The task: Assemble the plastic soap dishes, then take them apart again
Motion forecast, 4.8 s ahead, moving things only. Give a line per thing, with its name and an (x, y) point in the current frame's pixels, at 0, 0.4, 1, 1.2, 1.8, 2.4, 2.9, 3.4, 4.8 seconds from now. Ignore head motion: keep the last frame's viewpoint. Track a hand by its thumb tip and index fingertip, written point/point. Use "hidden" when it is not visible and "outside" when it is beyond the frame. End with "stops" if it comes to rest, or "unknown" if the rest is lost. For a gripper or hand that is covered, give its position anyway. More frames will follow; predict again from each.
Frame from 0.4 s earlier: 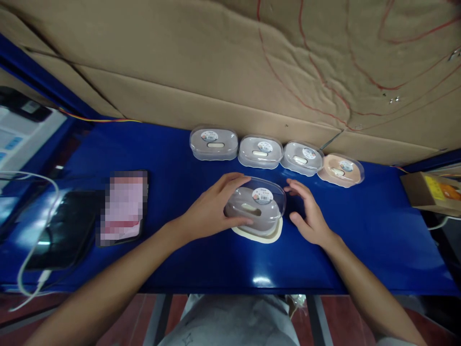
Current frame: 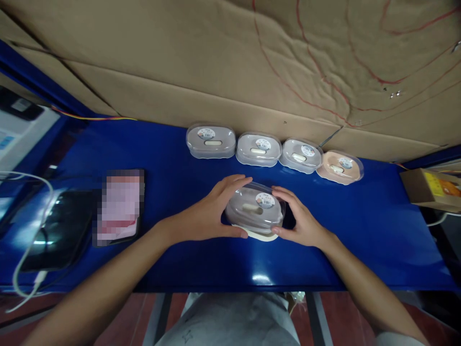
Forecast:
clear soap dish lid: (257, 205) (260, 208) (262, 212) (262, 213) (261, 214) (269, 193) (259, 184) stops
gray slotted soap dish tray: (254, 212) (257, 215) (258, 218) (259, 218) (259, 218) (251, 236) (252, 238) (257, 215) (261, 214)
cream soap dish base: (259, 232) (259, 232) (259, 232) (259, 232) (259, 232) (250, 238) (250, 238) (258, 232) (282, 246)
left hand: (248, 237)/(253, 179) (247, 236)/(253, 180) (246, 239)/(254, 180) (246, 241)/(256, 181) (244, 238)/(256, 180) (229, 253)/(262, 207) (236, 261)/(264, 219) (250, 245)/(255, 193) (255, 238)/(258, 209)
right hand: (270, 232)/(271, 193) (274, 232)/(275, 196) (276, 239)/(276, 201) (277, 240)/(276, 201) (276, 241)/(275, 204) (278, 213)/(283, 185) (280, 211)/(277, 185) (272, 261)/(284, 191) (297, 263)/(290, 208)

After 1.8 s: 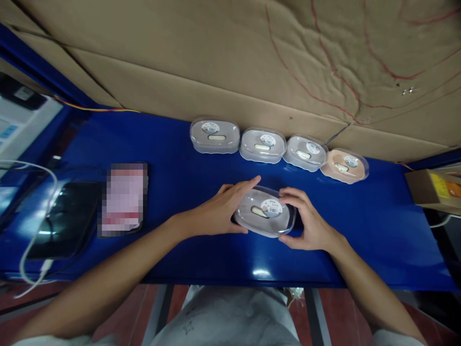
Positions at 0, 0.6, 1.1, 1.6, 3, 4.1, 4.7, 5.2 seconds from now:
clear soap dish lid: (266, 210) (274, 188) (264, 180) (264, 180) (264, 180) (264, 180) (264, 180) (265, 176)
gray slotted soap dish tray: (261, 214) (253, 231) (255, 234) (261, 211) (263, 210) (264, 207) (268, 209) (254, 205)
cream soap dish base: (261, 226) (252, 234) (253, 233) (262, 228) (284, 242) (262, 247) (276, 256) (269, 258)
left hand: (246, 234)/(260, 176) (231, 248)/(265, 203) (237, 255)/(267, 215) (253, 240)/(259, 189) (258, 234)/(260, 205) (261, 229)/(262, 200) (278, 245)/(281, 206) (295, 223)/(287, 193)
right hand: (278, 237)/(279, 200) (281, 210)/(287, 182) (283, 208)/(281, 181) (274, 257)/(288, 187) (298, 260)/(294, 205) (284, 246)/(278, 206) (288, 240)/(282, 201) (310, 197)/(304, 181)

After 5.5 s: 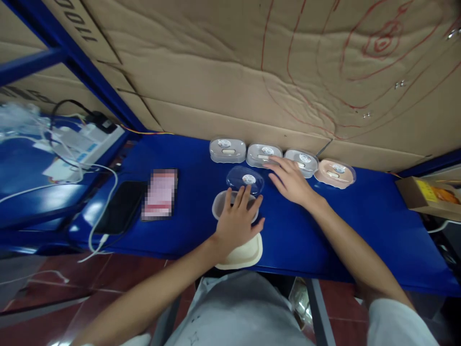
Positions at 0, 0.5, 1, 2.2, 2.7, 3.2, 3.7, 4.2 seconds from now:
clear soap dish lid: (245, 180) (221, 173) (222, 153) (220, 149) stops
gray slotted soap dish tray: (232, 206) (206, 198) (207, 171) stops
cream soap dish base: (245, 252) (219, 242) (217, 208) (202, 195) stops
clear soap dish lid: (228, 148) (228, 148) (228, 148) (256, 155) (266, 194) (268, 166) (249, 156) (252, 155)
gray slotted soap dish tray: (228, 154) (228, 154) (228, 154) (256, 159) (265, 197) (262, 200) (258, 204) (253, 189)
cream soap dish base: (228, 158) (228, 158) (228, 158) (255, 164) (265, 206) (264, 207) (262, 212) (261, 198)
left hand: (263, 217)/(262, 197) (236, 206)/(238, 188) (234, 180)/(235, 164) (242, 206)/(246, 185) (256, 219)/(258, 181) (253, 225)/(262, 192) (254, 230)/(266, 200) (261, 217)/(253, 183)
right hand: (269, 175)/(261, 167) (255, 167)/(249, 152) (271, 170)/(267, 154) (260, 174)/(257, 157) (267, 218)/(268, 189) (269, 185)/(275, 163) (253, 167)/(257, 152) (265, 227)/(259, 194)

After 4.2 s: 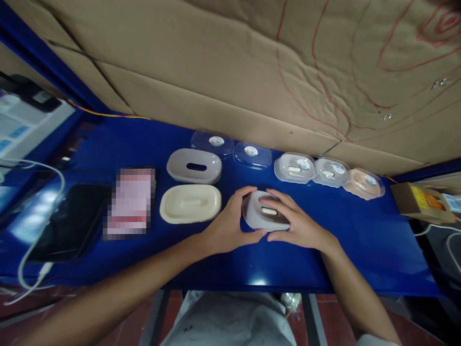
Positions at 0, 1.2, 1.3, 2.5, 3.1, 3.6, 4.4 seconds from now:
gray slotted soap dish tray: (265, 211) (263, 194) (247, 179) stops
cream soap dish base: (268, 214) (274, 244) (275, 245) (260, 209) stops
clear soap dish lid: (295, 165) (295, 165) (295, 165) (290, 198) (296, 178) (290, 162) (290, 162)
gray slotted soap dish tray: (294, 171) (294, 171) (294, 171) (278, 202) (272, 237) (271, 235) (307, 187)
cream soap dish base: (293, 176) (293, 176) (293, 176) (278, 211) (273, 239) (273, 237) (271, 251)
left hand: (265, 232)/(255, 190) (260, 261)/(260, 255) (260, 260)/(260, 256) (267, 240)/(252, 181) (274, 274)/(270, 205) (273, 272)/(268, 203) (269, 295)/(275, 212)
right hand: (268, 242)/(261, 202) (274, 211)/(273, 214) (269, 214)/(265, 211) (294, 231)/(296, 190) (298, 192)/(299, 176) (294, 193)/(287, 184) (308, 209)/(311, 182)

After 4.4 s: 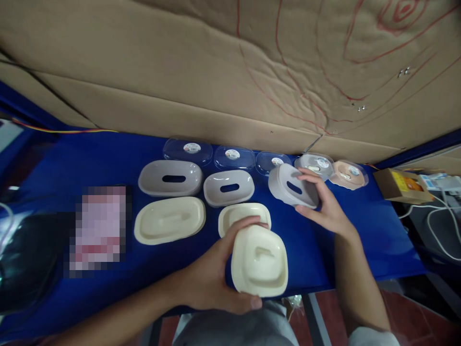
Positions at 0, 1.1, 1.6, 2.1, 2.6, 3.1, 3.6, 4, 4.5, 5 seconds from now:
gray slotted soap dish tray: (292, 186) (283, 188) stops
cream soap dish base: (259, 260) (176, 172) (168, 170) (205, 194) (288, 239) (300, 229) (293, 225) (300, 221) stops
clear soap dish lid: (316, 164) (316, 164) (316, 164) (316, 164) (316, 164) (316, 164) (316, 164) (313, 164) (317, 173) (271, 229)
gray slotted soap dish tray: (315, 170) (315, 170) (315, 170) (315, 170) (315, 170) (315, 170) (315, 170) (311, 170) (312, 177) (263, 233)
cream soap dish base: (315, 173) (315, 173) (315, 173) (315, 173) (315, 173) (315, 173) (315, 173) (310, 174) (310, 181) (265, 239)
left hand: (259, 313)/(259, 220) (190, 175)/(147, 155) (185, 179)/(132, 154) (217, 224)/(170, 165) (271, 283)/(259, 204) (250, 257)/(259, 230) (271, 277)/(279, 257) (262, 250)/(274, 248) (260, 248)/(268, 241) (271, 278)/(272, 217)
right hand: (294, 210)/(295, 182) (256, 230)/(251, 199) (253, 224)/(247, 197) (246, 221)/(244, 196) (272, 283)/(262, 217) (296, 250)/(291, 219) (296, 241)/(293, 220) (313, 179)/(318, 153) (312, 188)/(321, 161) (273, 280)/(270, 202)

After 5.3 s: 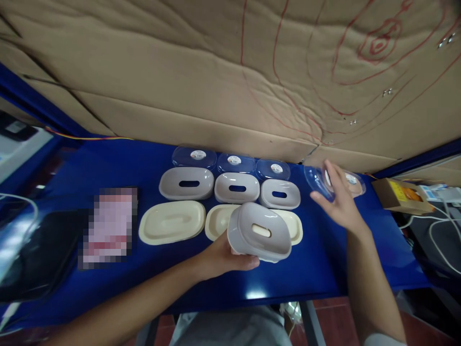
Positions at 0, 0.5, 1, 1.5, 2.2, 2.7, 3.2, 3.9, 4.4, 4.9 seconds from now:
peach soap dish with clear lid: (352, 184) (352, 184) (352, 184) (352, 184) (352, 184) (352, 184) (352, 184) (352, 184) (343, 180) (360, 204)
clear soap dish lid: (318, 181) (307, 178) stops
gray slotted soap dish tray: (260, 232) (260, 234) (257, 228) (259, 227) (321, 204) (317, 200) stops
cream soap dish base: (261, 240) (261, 239) (260, 235) (261, 238) (261, 236) (265, 240) (337, 247) (323, 230) stops
left hand: (259, 267)/(265, 235) (254, 266)/(261, 242) (254, 262)/(262, 234) (258, 257)/(261, 224) (257, 269)/(257, 214) (263, 277)/(259, 212) (272, 314)/(277, 235) (267, 263)/(271, 239) (265, 255)/(270, 245) (269, 285)/(275, 233)
right hand: (310, 198)/(322, 165) (307, 192)/(306, 175) (304, 205)/(304, 177) (269, 258)/(262, 221) (324, 221)/(323, 201) (303, 250)/(309, 201) (323, 263)/(330, 235) (322, 252)/(328, 226) (339, 189)/(352, 174) (348, 218)/(373, 193)

